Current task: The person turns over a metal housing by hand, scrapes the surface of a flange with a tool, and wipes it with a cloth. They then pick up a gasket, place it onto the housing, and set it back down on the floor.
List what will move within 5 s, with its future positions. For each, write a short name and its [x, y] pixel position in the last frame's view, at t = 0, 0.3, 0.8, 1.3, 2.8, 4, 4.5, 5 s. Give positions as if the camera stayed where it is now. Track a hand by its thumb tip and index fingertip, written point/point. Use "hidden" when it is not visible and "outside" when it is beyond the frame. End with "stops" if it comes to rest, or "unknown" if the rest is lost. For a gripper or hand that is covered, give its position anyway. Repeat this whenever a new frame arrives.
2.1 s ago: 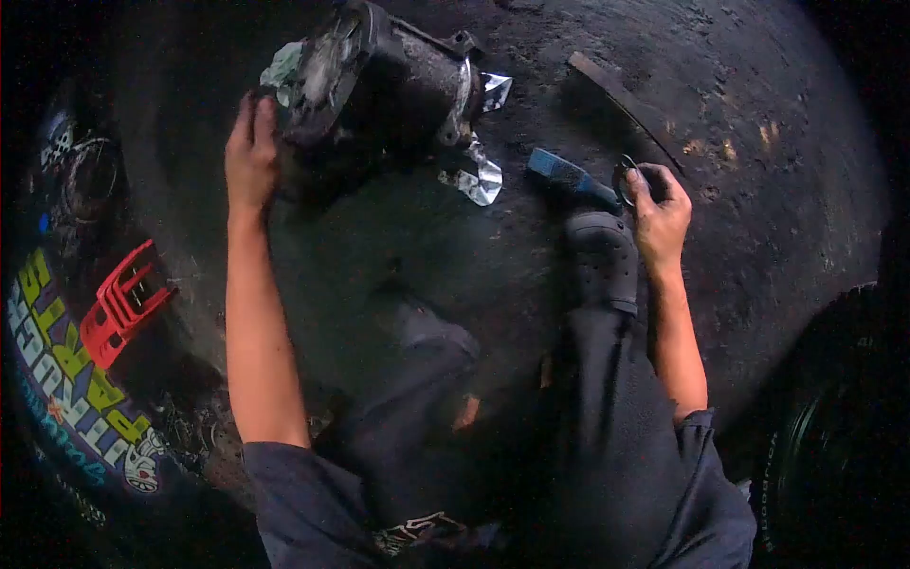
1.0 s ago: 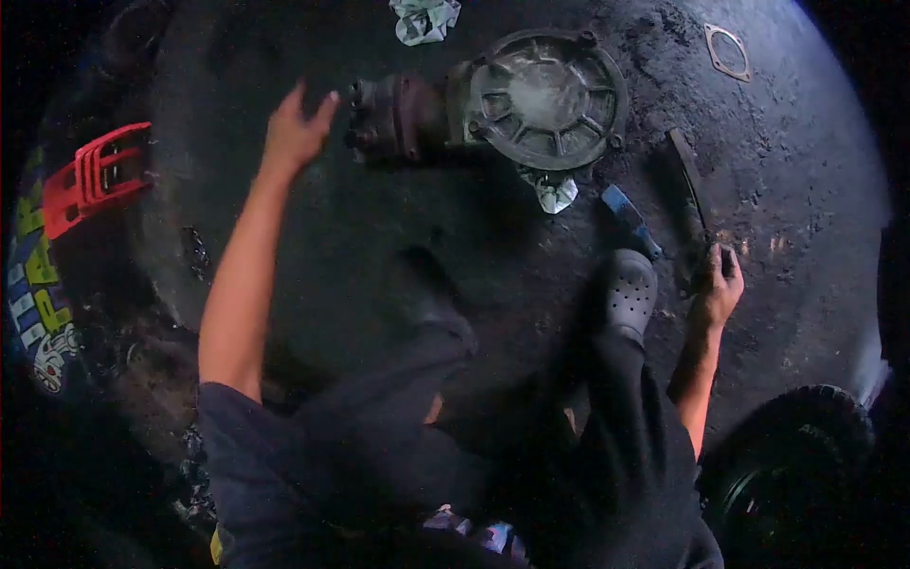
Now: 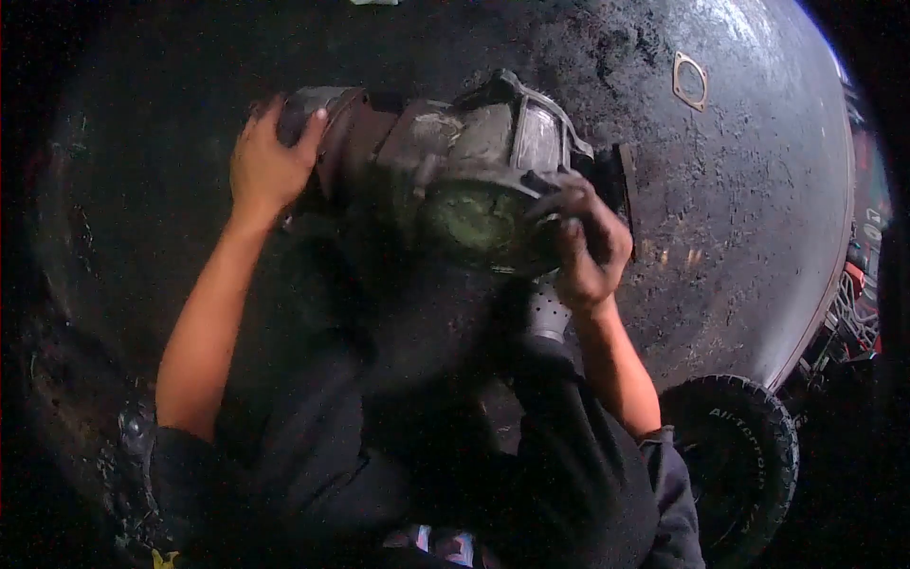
gray metal housing with gear: [441, 164] [434, 166] [434, 185] [432, 209] [404, 229] [405, 234] stops
oval metal flange gasket: [552, 222] [536, 245] [510, 311] [600, 258] hidden hidden hidden hidden
left hand: [320, 111]/[276, 92] [316, 117]/[275, 97] [312, 157]/[277, 126] [311, 193]/[278, 158] [307, 159]/[276, 131] [302, 164]/[266, 135] stops
right hand: [558, 217]/[552, 205] [538, 240]/[536, 226] [510, 299]/[514, 288] [637, 245]/[624, 238] [452, 186]/[454, 160] [459, 217]/[456, 175] [455, 215]/[445, 174] [456, 209]/[452, 178]

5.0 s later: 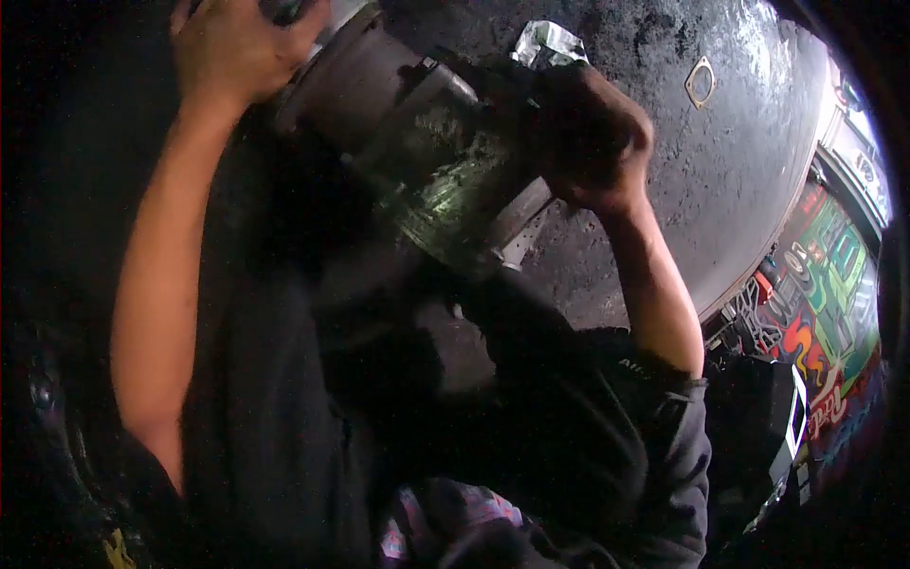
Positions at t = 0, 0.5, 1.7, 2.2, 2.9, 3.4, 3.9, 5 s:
gray metal housing with gear: [427, 131] [420, 130] [417, 123] [413, 144] [412, 149] [413, 160] [415, 154] [398, 127]
left hand: outside outside outside [316, 4]/outside [312, 15]/outside [310, 22]/outside [307, 28]/outside [283, 10]/outside
right hand: [535, 125]/[553, 90] [542, 114]/[548, 73] [564, 62]/[566, 43] [514, 75]/[524, 64] [512, 70]/[515, 69] [503, 88]/[519, 92] [509, 93]/[531, 95] [467, 65]/[466, 57]

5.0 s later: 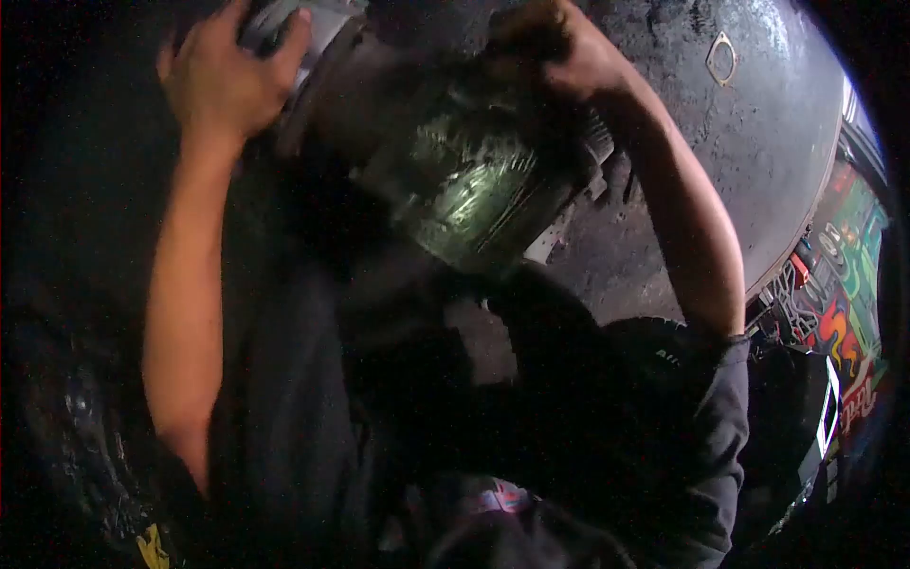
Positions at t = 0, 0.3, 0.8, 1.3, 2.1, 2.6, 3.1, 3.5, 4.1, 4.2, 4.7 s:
gray metal housing with gear: [438, 131] [458, 139] [447, 137] [440, 138] [443, 136] [447, 129] [439, 134] [427, 107] [474, 74] stops
oval metal flange gasket: hidden hidden hidden hidden hidden hidden hidden [538, 207] [556, 162] [539, 152] [550, 149]
left hand: [286, 9]/outside outside outside outside outside outside outside outside unknown
right hand: [510, 57]/[507, 47] [530, 57]/[521, 38] [537, 49]/[537, 39] [529, 28]/[533, 33] outside outside outside [576, 249]/[603, 209] [534, 208]/[551, 160] [526, 208]/[538, 157] [543, 191]/[558, 157]

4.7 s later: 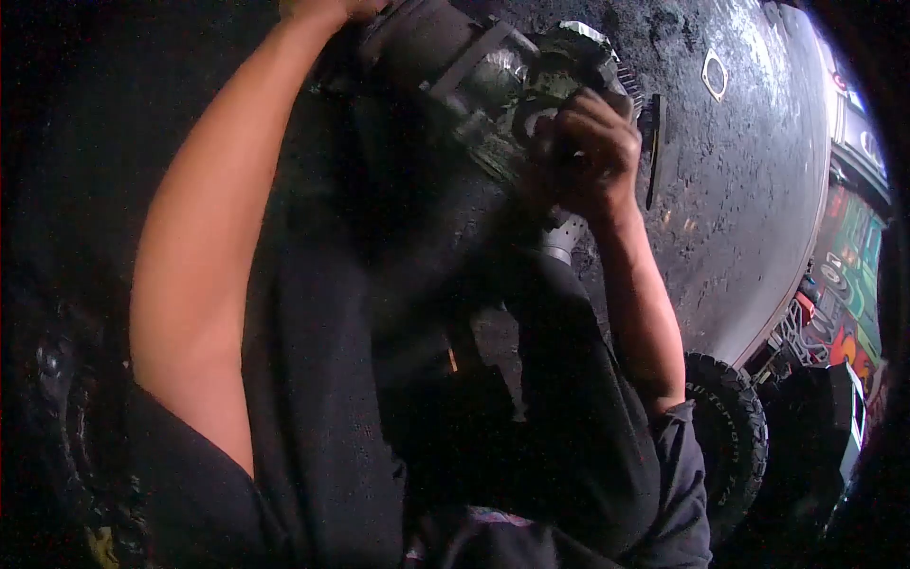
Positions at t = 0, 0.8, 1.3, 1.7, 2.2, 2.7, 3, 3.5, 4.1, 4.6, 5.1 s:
gray metal housing with gear: [486, 88] [484, 92] [488, 94] [475, 90] [466, 94] [452, 94] [447, 93] [444, 99] [399, 80] [404, 74] [408, 75]
oval metal flange gasket: [537, 121] [525, 146] [621, 121] [615, 115] [610, 170] [610, 160] [628, 160] [648, 155] [612, 163] [607, 156] [628, 145]
right hand: [536, 154]/[544, 127] [544, 162]/[548, 141] [680, 114]/[644, 108] [649, 101]/[645, 96] [639, 160]/[634, 154] [631, 140]/[634, 127] [654, 146]/[651, 156] [670, 151]/[664, 154] [634, 157]/[623, 151] [608, 145]/[613, 131] [635, 156]/[634, 124]

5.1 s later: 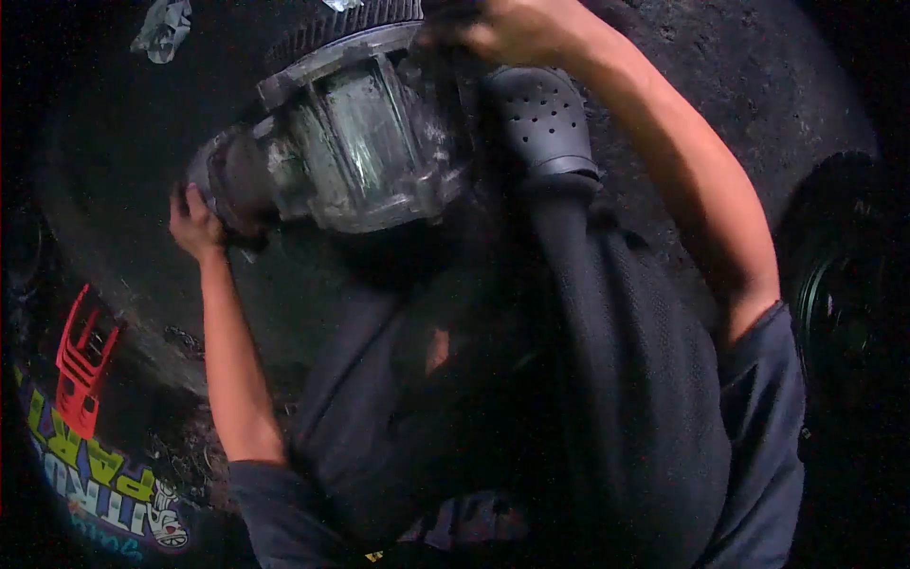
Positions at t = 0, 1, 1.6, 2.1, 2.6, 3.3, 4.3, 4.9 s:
oval metal flange gasket: [448, 36] [460, 108] [472, 86] [475, 85] [465, 121] [460, 133] [454, 127] [461, 75]
right hand: [469, 34]/[425, 11] [465, 93]/[446, 70] [478, 98]/[444, 64] [485, 88]/[470, 64] [487, 110]/[449, 80] [477, 122]/[439, 94] [478, 96]/[453, 84] [482, 86]/[480, 71]

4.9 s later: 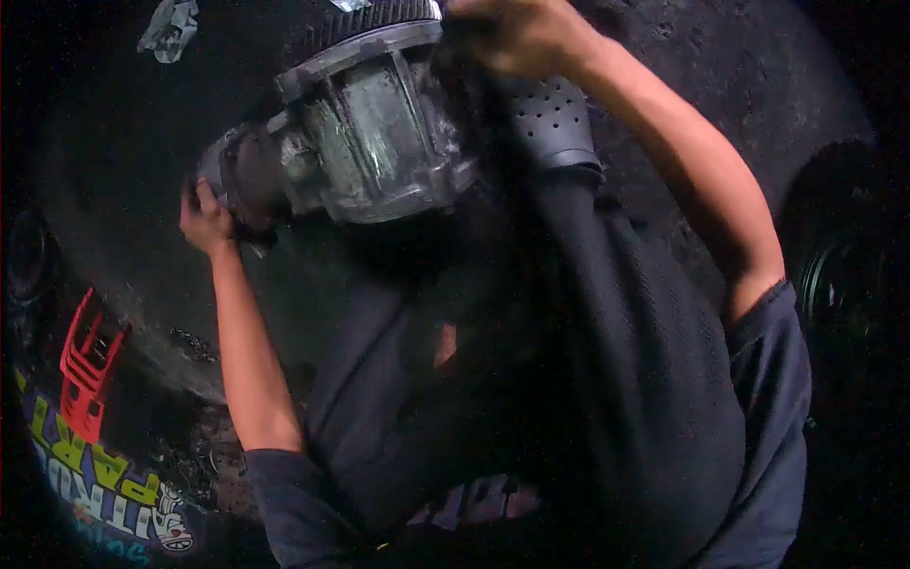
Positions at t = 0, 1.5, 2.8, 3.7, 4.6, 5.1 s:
gray metal housing with gear: [338, 139] [348, 146] [386, 141] [390, 134] [393, 123] [388, 121]
oval metal flange gasket: [458, 46] [481, 63] [465, 142] [419, 212] [422, 181] [399, 82]
left hand: [202, 175]/[195, 174] [206, 179]/[198, 176] [225, 174]/[202, 175] [219, 173]/[202, 172] [215, 163]/[196, 168] [215, 163]/[197, 165]
right hand: [479, 55]/[476, 41] [507, 58]/[503, 41] [460, 139]/[462, 118] [424, 190]/[424, 173] [444, 182]/[414, 159] [398, 47]/[376, 45]

